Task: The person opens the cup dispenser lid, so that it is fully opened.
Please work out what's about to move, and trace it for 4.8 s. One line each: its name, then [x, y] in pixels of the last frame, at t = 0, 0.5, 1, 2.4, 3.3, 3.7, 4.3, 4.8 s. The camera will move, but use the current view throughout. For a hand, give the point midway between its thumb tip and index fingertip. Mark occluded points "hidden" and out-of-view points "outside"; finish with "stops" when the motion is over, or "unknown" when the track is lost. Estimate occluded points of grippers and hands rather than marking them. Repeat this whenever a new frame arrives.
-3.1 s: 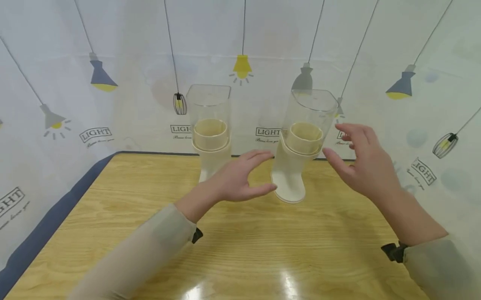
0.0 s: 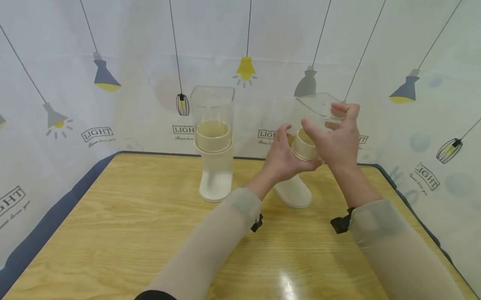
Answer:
clear plastic dispenser lid: [315, 121] [315, 120] [316, 120] [315, 119] [322, 114] [354, 111] [396, 138] [373, 168]
right hand: [316, 114] [316, 115] [317, 114] [316, 114] [326, 109] [353, 103] [397, 131] [380, 157]

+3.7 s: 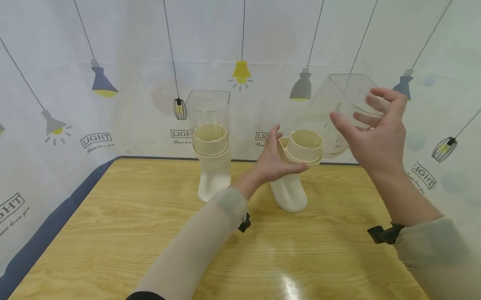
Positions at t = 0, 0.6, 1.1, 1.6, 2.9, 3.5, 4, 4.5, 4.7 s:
clear plastic dispenser lid: [346, 112] [388, 138] [368, 168] [365, 177] [358, 166] stops
left hand: [291, 144] [296, 147] [294, 146] [296, 145] [296, 145] [296, 145] [284, 152] [261, 182] [245, 184]
right hand: [346, 104] [391, 131] [376, 157] [367, 162] [357, 157] [358, 156] [371, 142] [330, 157] [309, 162]

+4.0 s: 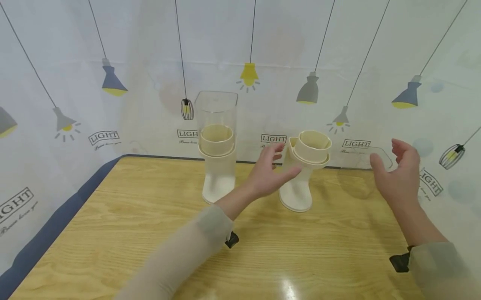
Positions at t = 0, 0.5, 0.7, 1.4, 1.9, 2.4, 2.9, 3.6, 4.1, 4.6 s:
left hand: [290, 154] [267, 184] [251, 185] [200, 154] [208, 133] [216, 139] [217, 143] [221, 147] stops
right hand: [377, 146] [337, 160] [315, 165] [256, 140] [222, 116] [218, 122] [221, 124] [222, 125] [221, 119] [220, 118]

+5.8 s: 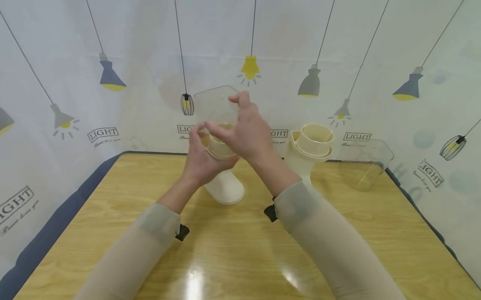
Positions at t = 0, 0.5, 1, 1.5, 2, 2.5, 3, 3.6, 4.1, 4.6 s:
clear plastic dispenser lid: [218, 117] [224, 115] [219, 115] [224, 114] [233, 104] [270, 111] [308, 159] [347, 192] [376, 195] [389, 194]
right hand: [223, 112] [227, 110] [220, 111] [224, 109] [238, 97] [275, 107] [311, 156] [351, 185] [382, 183] [389, 181]

